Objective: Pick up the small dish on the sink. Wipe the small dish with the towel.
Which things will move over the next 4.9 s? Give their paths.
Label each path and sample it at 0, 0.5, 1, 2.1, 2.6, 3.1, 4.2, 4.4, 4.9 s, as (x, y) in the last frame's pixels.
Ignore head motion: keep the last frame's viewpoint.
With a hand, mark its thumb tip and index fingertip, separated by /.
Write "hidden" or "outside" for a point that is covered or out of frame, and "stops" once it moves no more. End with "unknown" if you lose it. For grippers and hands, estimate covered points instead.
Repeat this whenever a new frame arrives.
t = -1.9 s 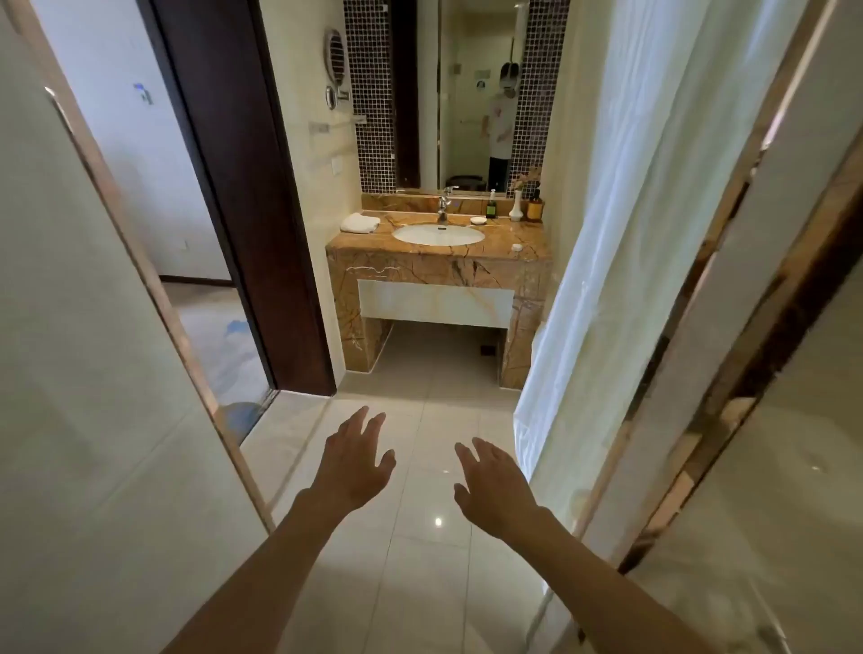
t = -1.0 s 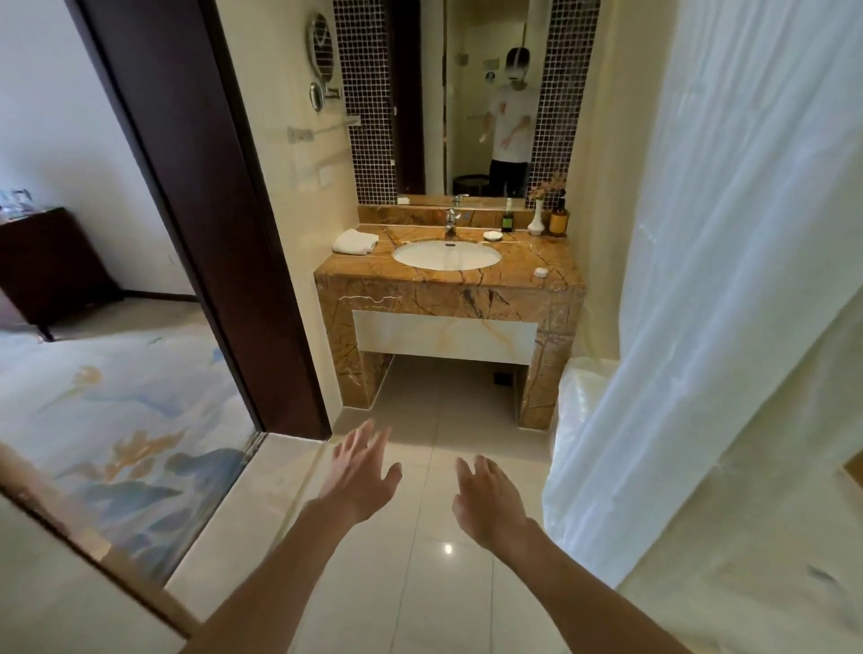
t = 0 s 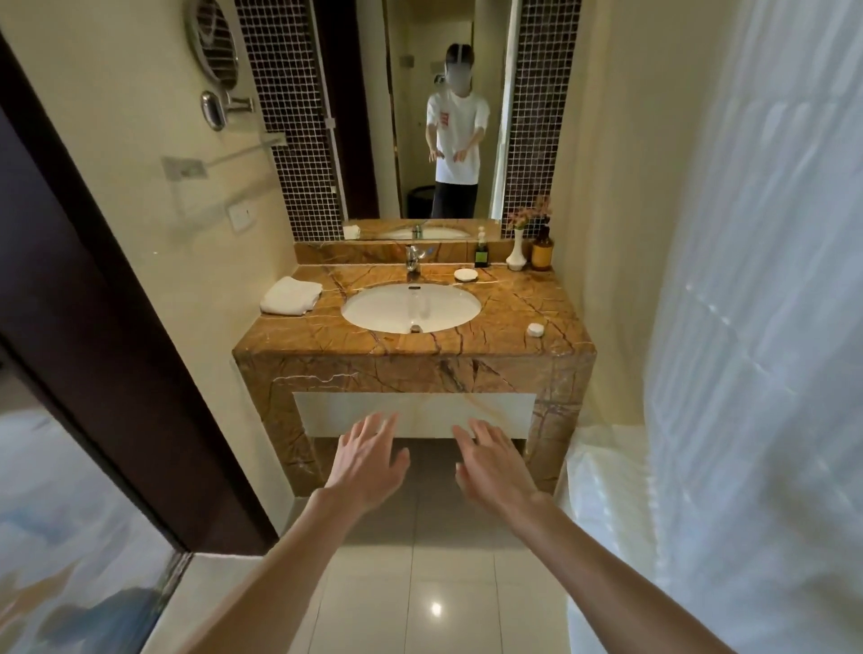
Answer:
small white dish: (465, 275) (465, 275) (465, 275) (465, 275) (465, 275) (466, 273) (430, 284) stops
left hand: (407, 443)/(395, 408) (421, 343)/(415, 321) (447, 305)/(445, 290) (451, 262)/(448, 259) (455, 270)/(452, 273) (459, 277)/(462, 279) (434, 292)/(436, 291) (434, 293)/(435, 292) (425, 291)/(426, 294)
right hand: (459, 455)/(456, 419) (462, 355)/(454, 329) (473, 319)/(474, 300) (471, 264)/(469, 258) (482, 266)/(479, 267) (477, 270)/(476, 270) (436, 275)/(438, 275) (431, 273)/(434, 270) (440, 278)/(441, 282)

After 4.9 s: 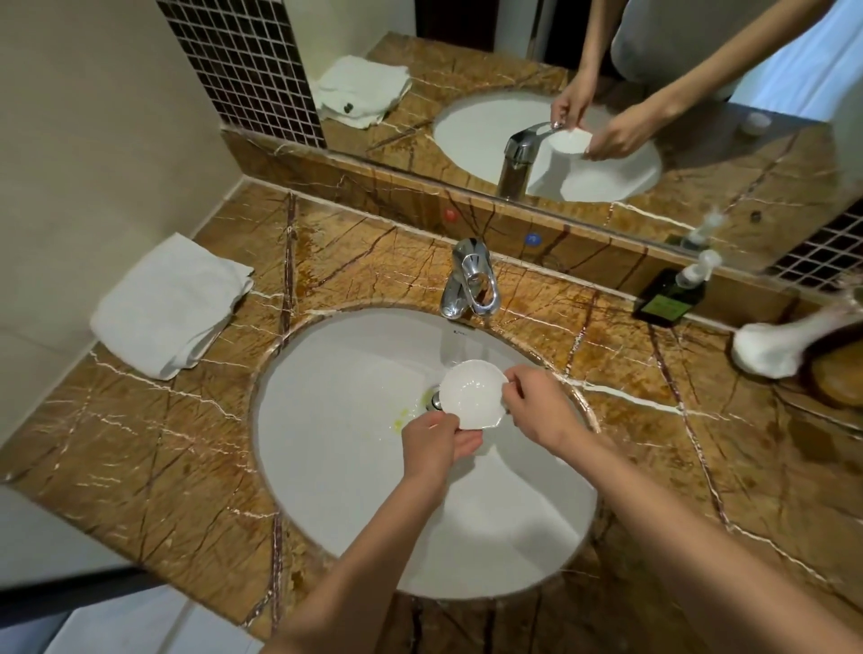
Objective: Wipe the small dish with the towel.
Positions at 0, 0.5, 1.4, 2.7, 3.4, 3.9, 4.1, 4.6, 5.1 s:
small white dish: (473, 394) (400, 389) (121, 397) (115, 353) (128, 354) (125, 364) (132, 355) (134, 354) (140, 332)
left hand: (455, 425)/(461, 420) (383, 408)/(385, 401) (104, 414)/(104, 400) (108, 349)/(111, 344) (97, 334)/(121, 333) (98, 344)/(124, 340) (112, 348)/(133, 348) (110, 350)/(127, 345) (111, 311)/(118, 302)
right hand: (514, 386)/(512, 402) (437, 373)/(432, 387) (140, 371)/(138, 383) (116, 342)/(102, 332) (127, 360)/(111, 346) (139, 367)/(116, 351) (172, 356)/(144, 343) (170, 349)/(147, 344) (157, 334)/(146, 312)

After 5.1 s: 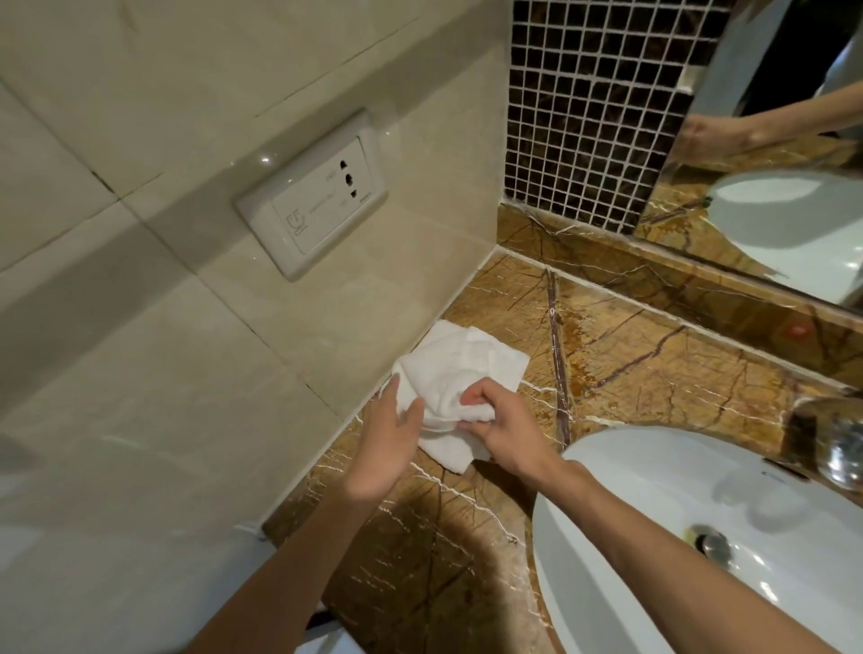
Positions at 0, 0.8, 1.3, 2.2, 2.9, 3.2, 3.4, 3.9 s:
small white dish: (440, 422) (435, 424) (421, 416) (416, 417) (435, 409) (431, 402) (431, 402) hidden
white hand towel: (458, 383) (456, 373) (455, 376) (462, 374) (461, 369) (468, 362) (465, 363) (457, 367)
left hand: (421, 396)/(413, 381) (420, 400)/(428, 399) (402, 406)/(424, 397) (415, 410)/(420, 402) (419, 385)/(444, 393) (419, 390)/(426, 398) (414, 390)/(417, 393) (451, 402)/(458, 362)
right hand: (455, 426)/(461, 406) (463, 399)/(444, 379) (460, 416)/(447, 389) (432, 409)/(409, 394) (464, 413)/(442, 397) (448, 386)/(425, 368) (459, 387)/(438, 366) (487, 384)/(473, 370)

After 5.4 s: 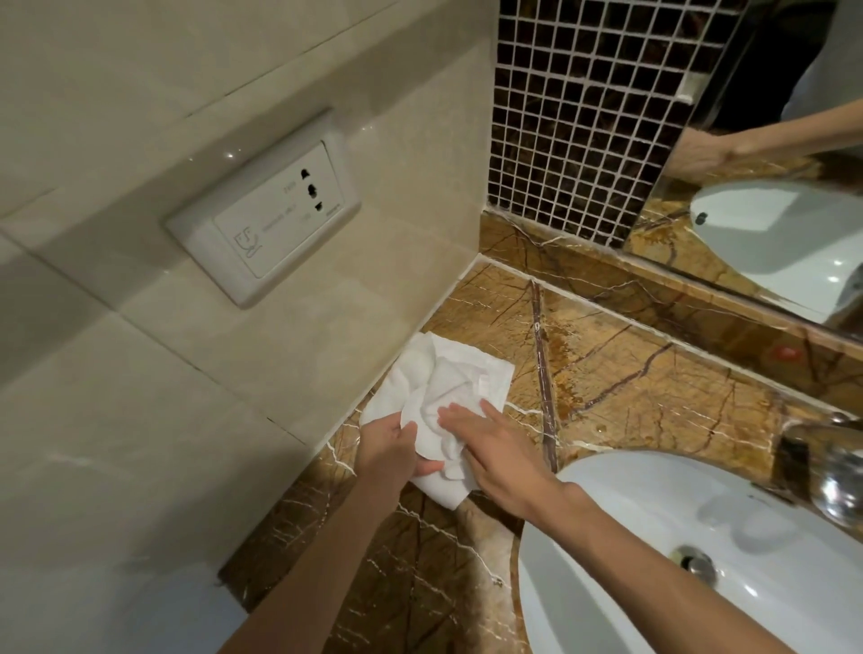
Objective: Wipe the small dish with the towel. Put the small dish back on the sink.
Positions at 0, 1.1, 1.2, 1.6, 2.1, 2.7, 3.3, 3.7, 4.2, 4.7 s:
small white dish: (426, 434) (483, 432) (530, 444) (834, 583) outside outside outside outside outside outside
white hand towel: (442, 394) (424, 382) stops
left hand: (412, 424)/(425, 422) (464, 452)/(458, 427) (507, 467)/(509, 438) (776, 537)/(787, 537) outside outside outside outside outside outside
right hand: (472, 439)/(437, 418) (525, 447)/(511, 446) (575, 471)/(558, 463) outside outside outside outside outside outside outside

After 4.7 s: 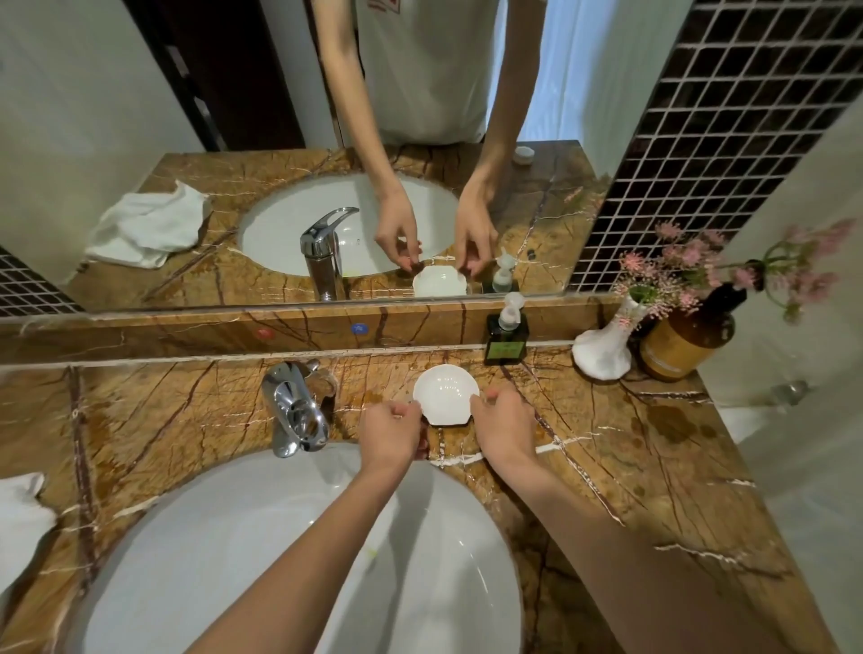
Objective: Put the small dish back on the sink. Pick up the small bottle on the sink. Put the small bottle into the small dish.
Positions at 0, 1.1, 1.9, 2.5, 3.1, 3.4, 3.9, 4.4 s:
small white jar: hidden outside outside outside outside outside (499, 516) (450, 402)
small translucent jar lid: hidden outside outside outside outside outside (399, 556) (409, 482)
left hand: (413, 403)/(426, 427) outside outside outside outside outside (404, 565)/(389, 530) (417, 492)/(406, 460)
right hand: (476, 395)/(484, 394) outside outside outside outside outside (498, 544)/(500, 501) (444, 415)/(451, 386)

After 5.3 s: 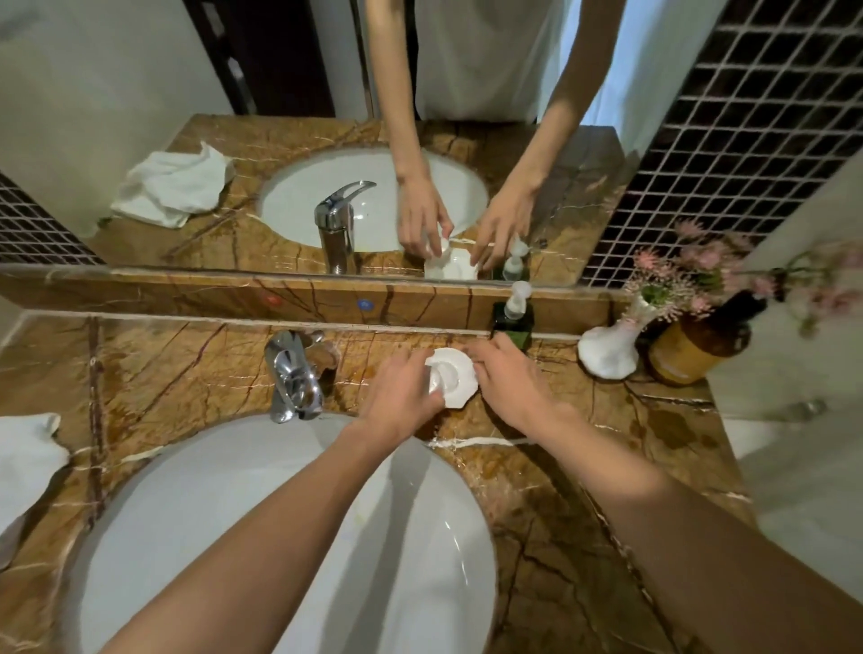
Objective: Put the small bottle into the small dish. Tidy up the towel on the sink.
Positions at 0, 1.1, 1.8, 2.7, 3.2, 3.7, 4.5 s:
white hand towel: (26, 472) (26, 472) (26, 472) (26, 472) (3, 489) (41, 490) (52, 490)
small translucent jar lid: (434, 379) (459, 372) (447, 401) hidden hidden hidden hidden
left hand: (441, 390)/(429, 351) (464, 380)/(452, 350) (290, 441)/(285, 400) outside outside outside outside
right hand: (477, 362)/(465, 344) (484, 390)/(473, 363) (320, 397)/(307, 363) outside outside outside outside

